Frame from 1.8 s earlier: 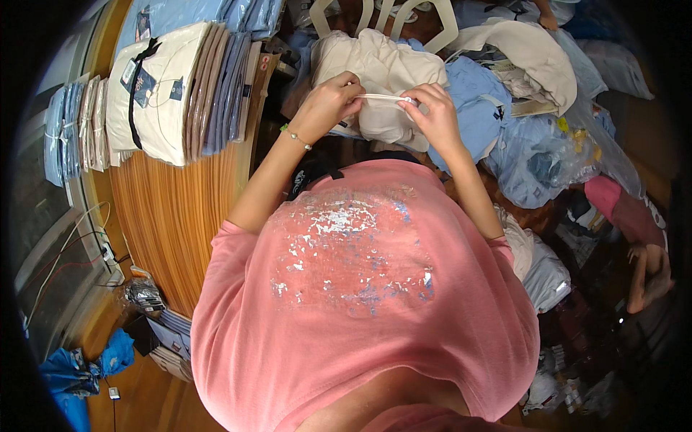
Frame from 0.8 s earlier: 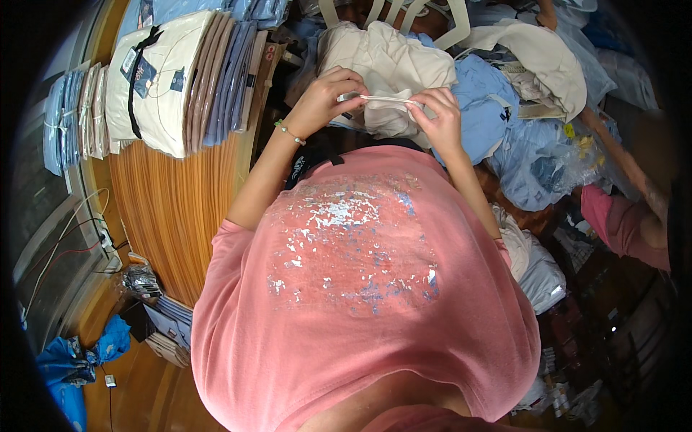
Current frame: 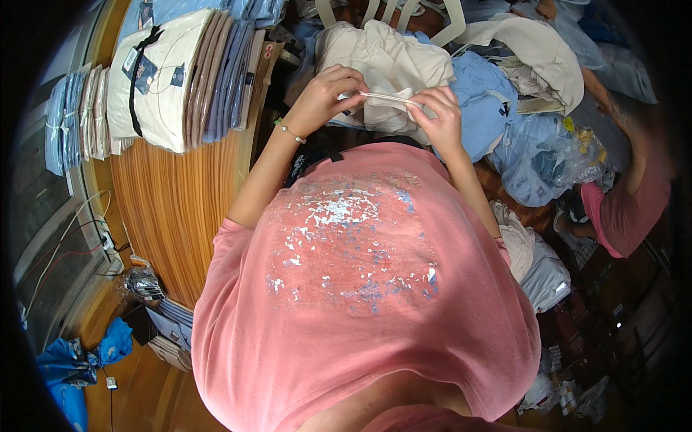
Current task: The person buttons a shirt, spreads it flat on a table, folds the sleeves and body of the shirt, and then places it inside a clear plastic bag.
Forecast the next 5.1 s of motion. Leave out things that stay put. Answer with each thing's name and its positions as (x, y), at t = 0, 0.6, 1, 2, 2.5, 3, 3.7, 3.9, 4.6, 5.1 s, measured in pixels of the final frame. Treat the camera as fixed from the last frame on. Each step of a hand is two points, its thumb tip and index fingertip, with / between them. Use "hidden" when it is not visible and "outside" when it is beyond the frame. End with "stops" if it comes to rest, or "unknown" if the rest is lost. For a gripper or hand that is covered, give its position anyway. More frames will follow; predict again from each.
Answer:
cream button-up shirt: (385, 77) (381, 82) (368, 76) (356, 103) (159, 268) (184, 250) (211, 231) stops
left hand: (361, 98)/(365, 90) (361, 128)/(368, 120) (299, 68)/(282, 43) (272, 183)/(278, 173) (135, 328)/(130, 321) (207, 310)/(203, 305) (186, 232)/(185, 234) (185, 231)/(185, 233) (181, 239)/(181, 241) (191, 277)/(192, 278)
right hand: (409, 106)/(414, 102) (402, 67)/(401, 59) (440, 50)/(442, 44) (486, 45)/(470, 34) (63, 121)/(63, 120) (203, 139)/(199, 131) (180, 220)/(179, 219) (181, 221)/(180, 219) (173, 210)/(170, 209) (153, 158)/(152, 153)

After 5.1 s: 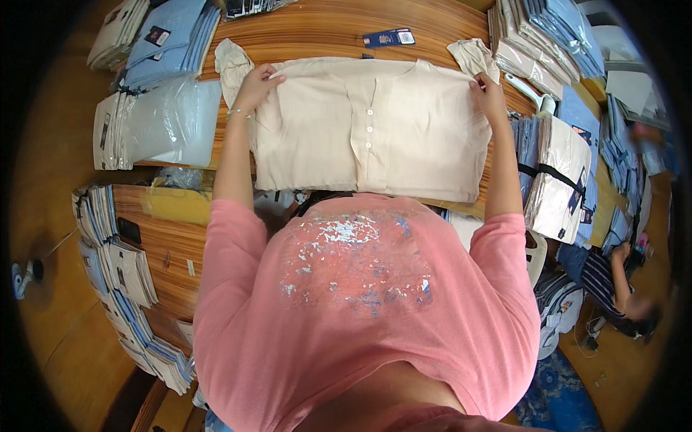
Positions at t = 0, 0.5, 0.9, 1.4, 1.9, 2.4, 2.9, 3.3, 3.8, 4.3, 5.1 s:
cream button-up shirt: (370, 127) (508, 59) (410, 62) (356, 73) (360, 109) (365, 106) (364, 113) (370, 111) (352, 105) (370, 96) (370, 96)
thin translucent insert sheet: (175, 123) (175, 123) (175, 123) (175, 123) (175, 123) (175, 123) (175, 123) (175, 123) (184, 122) (140, 124) (299, 98)

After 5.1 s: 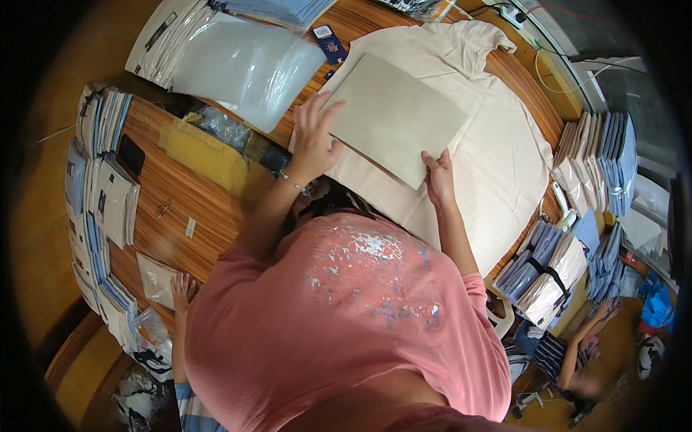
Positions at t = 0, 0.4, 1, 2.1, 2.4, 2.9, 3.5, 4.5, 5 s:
cream button-up shirt: (454, 146) (454, 146) (454, 146) (434, 160) (452, 145) (461, 153) (440, 154) (429, 141) (430, 163)
thin translucent insert sheet: (396, 117) (376, 115) (379, 117) (391, 122) stops
left hand: (331, 134)/(334, 99) (346, 148)/(353, 126) (345, 150)/(348, 126) (300, 176)/(308, 170) (388, 135)/(388, 118) (428, 130)/(427, 122) (414, 145)/(417, 135) (369, 107)/(367, 92) (336, 132)/(347, 134)
right hand: (426, 151)/(430, 138) (415, 155)/(429, 139) (415, 156)/(422, 136) (467, 281)/(470, 277) (520, 250)/(523, 243) (523, 221)/(530, 218) (487, 233)/(501, 224) (513, 84)/(510, 79) (475, 239)/(474, 232)

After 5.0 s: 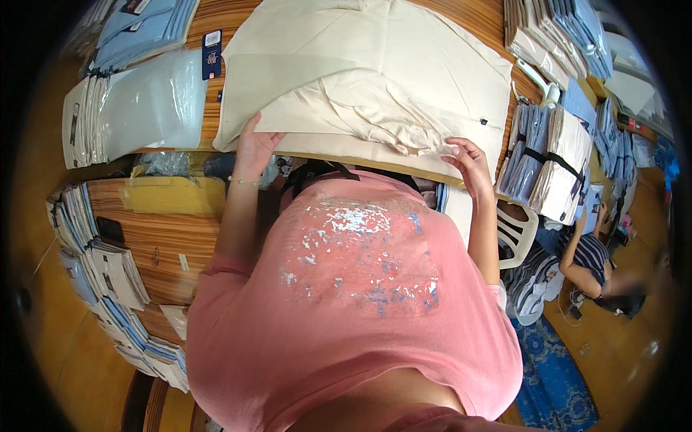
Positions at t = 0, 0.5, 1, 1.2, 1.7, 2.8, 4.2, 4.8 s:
cream button-up shirt: (368, 92) (374, 89) (376, 82) (382, 91) (379, 112) (339, 103) (374, 110) (375, 110)
left hand: (255, 112)/(270, 107) (211, 129)/(191, 126) outside outside (330, 124)/(335, 109) (303, 133)/(307, 124) (395, 117)/(403, 93) (427, 129)/(430, 103)
right hand: (451, 149)/(447, 142) (458, 137)/(455, 126) (511, 69)/(512, 67) (541, 112)/(540, 110) (502, 164)/(502, 163) (330, 46)/(315, 41) (492, 143)/(504, 138) (484, 137)/(487, 125)

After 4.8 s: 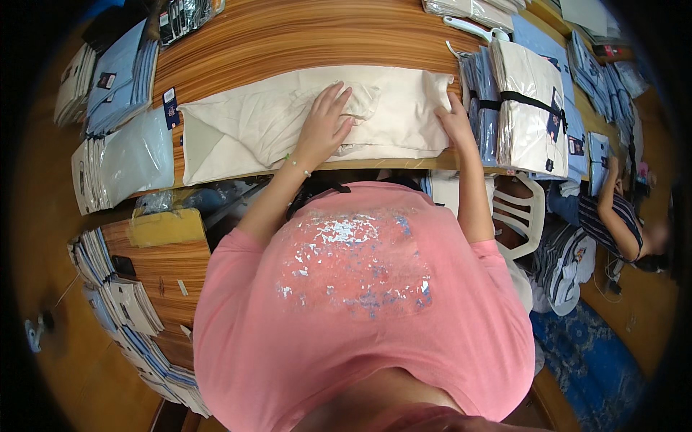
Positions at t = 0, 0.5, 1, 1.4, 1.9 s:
cream button-up shirt: (319, 119) (296, 122) (295, 122) (298, 120) (293, 128)
left hand: (352, 117)/(348, 92) (360, 126)/(352, 103) (372, 98)/(383, 82) (403, 136)/(388, 94) (350, 160)/(354, 140)
right hand: (431, 108)/(434, 96) (406, 94)/(400, 88) (398, 106)/(399, 102) (413, 101)/(408, 93) (395, 82)/(387, 77)

